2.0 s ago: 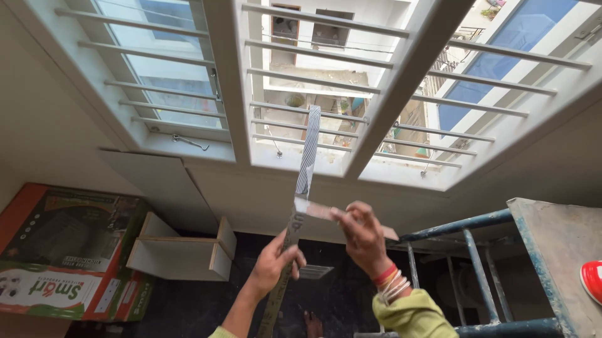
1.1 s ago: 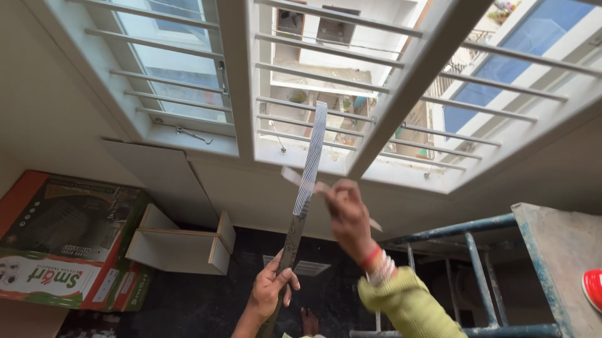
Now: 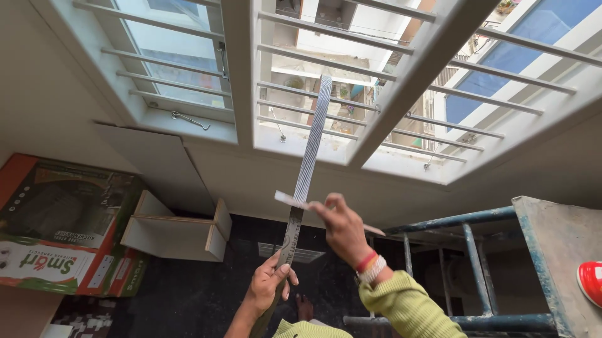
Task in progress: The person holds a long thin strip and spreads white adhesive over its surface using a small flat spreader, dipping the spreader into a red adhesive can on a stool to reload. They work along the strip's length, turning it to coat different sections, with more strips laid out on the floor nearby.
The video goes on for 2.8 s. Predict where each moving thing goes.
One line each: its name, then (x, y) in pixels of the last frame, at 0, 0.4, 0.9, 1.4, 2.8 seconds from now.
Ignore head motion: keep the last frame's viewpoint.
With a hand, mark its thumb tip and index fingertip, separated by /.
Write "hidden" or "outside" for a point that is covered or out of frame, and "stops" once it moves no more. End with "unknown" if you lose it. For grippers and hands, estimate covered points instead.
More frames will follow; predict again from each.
long thin laminate strip: (298, 205) (303, 204) (300, 203) (298, 210) (288, 212)
small flat spreader: (322, 212) (334, 183) (326, 165) (325, 180) (312, 199)
left hand: (287, 264)/(292, 245) (293, 247)/(298, 227) (288, 267)/(290, 244) (285, 260)/(287, 237) (272, 270)/(282, 257)
right hand: (326, 216)/(314, 206) (334, 192)/(328, 178) (336, 175)/(328, 167) (329, 188)/(321, 172) (310, 206)/(306, 192)

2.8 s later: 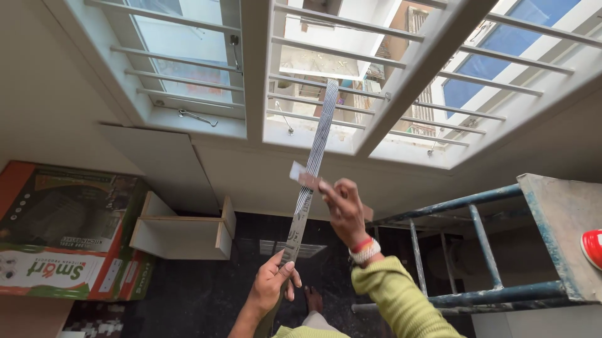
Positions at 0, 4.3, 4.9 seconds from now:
long thin laminate strip: (303, 205) hidden (333, 217)
small flat spreader: (327, 190) outside (396, 204)
right hand: (325, 197)/(322, 183) outside (408, 223)/(402, 202)

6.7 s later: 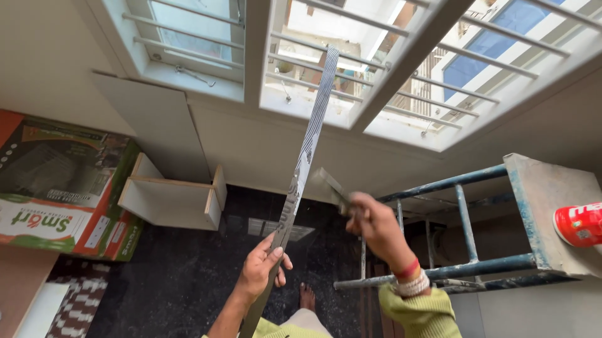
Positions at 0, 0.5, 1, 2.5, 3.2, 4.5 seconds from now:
small flat spreader: (337, 192) (318, 160) (313, 178) (319, 200) (337, 166) (354, 152)
left hand: (280, 247)/(284, 227) (282, 248)/(285, 227) (284, 241)/(288, 219) (284, 242)/(287, 222) (280, 262)/(283, 238) (283, 255)/(287, 232)
right hand: (354, 211)/(347, 202) (335, 172)/(323, 163) (327, 197)/(314, 185) (324, 211)/(309, 200) (339, 168)/(331, 160) (356, 161)/(349, 153)

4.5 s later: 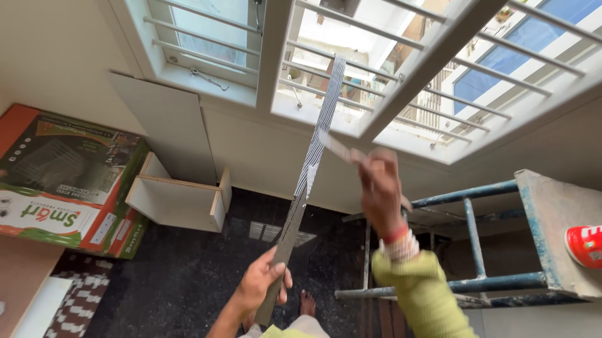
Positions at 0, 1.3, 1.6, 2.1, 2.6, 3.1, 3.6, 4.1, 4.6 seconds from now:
long thin laminate strip: (304, 186) (304, 180) (297, 177) (308, 176) (306, 165) (302, 161) (303, 162) (308, 161) (317, 161)
small flat spreader: (356, 161) (341, 199) (312, 176) (315, 210) (348, 190) (304, 219) (318, 236) (319, 213) (323, 218)
left hand: (282, 262)/(287, 240) (285, 258)/(288, 236) (285, 266)/(290, 246) (284, 261)/(287, 241) (288, 254)/(292, 230) (285, 258)/(291, 243) (284, 263)/(289, 242) (290, 268)/(293, 244) (298, 268)/(302, 246)
right hand: (357, 170)/(350, 162) (349, 201)/(336, 193) (326, 187)/(315, 180) (320, 218)/(308, 206) (353, 195)/(341, 187) (317, 225)/(303, 215) (322, 233)/(311, 225) (327, 216)/(315, 208) (327, 228)/(320, 214)

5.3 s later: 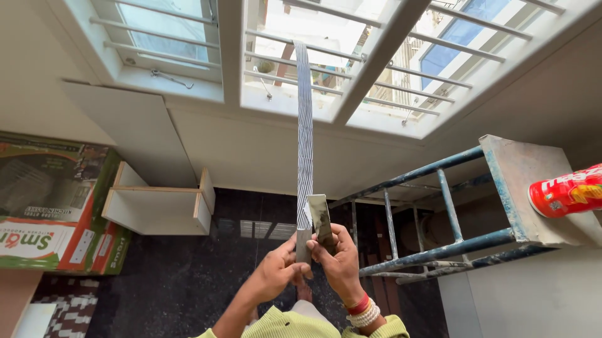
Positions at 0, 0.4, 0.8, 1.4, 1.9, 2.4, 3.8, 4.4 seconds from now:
small flat spreader: (321, 223) (333, 226) (360, 225) (340, 248) (334, 234) (358, 238) (342, 225) (362, 252)
left hand: (303, 260)/(300, 224) (298, 182)/(312, 164) (296, 184)/(309, 165) (291, 182)/(298, 158) (287, 201)/(302, 173) (287, 198)/(298, 168) (284, 196)/(290, 167) (290, 200)/(300, 176)
right hand: (312, 243)/(319, 231) (322, 247)/(328, 234) (357, 225)/(346, 211) (339, 248)/(326, 239) (330, 243)/(323, 229) (358, 241)/(349, 231) (341, 228)/(330, 221) (385, 263)/(375, 249)

